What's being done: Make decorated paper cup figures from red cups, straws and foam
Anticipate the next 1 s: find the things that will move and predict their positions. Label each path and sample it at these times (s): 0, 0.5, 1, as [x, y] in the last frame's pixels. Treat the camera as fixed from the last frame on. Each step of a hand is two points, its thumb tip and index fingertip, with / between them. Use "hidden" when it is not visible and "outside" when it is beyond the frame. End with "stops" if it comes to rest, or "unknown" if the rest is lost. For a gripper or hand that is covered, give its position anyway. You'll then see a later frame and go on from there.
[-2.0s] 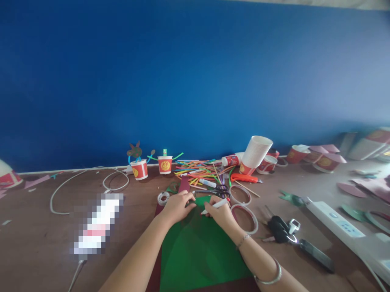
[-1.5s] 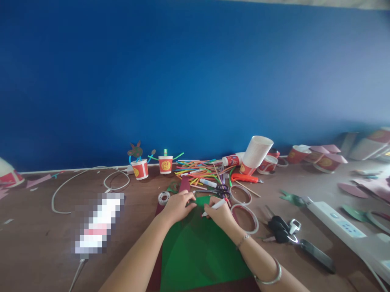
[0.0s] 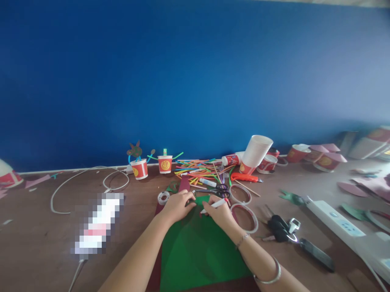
left hand: [164, 204]/[164, 200] [151, 190]/[154, 188] [150, 185]/[152, 183]
right hand: [174, 202]/[180, 209] [177, 195]/[174, 198] [176, 195]/[174, 197]

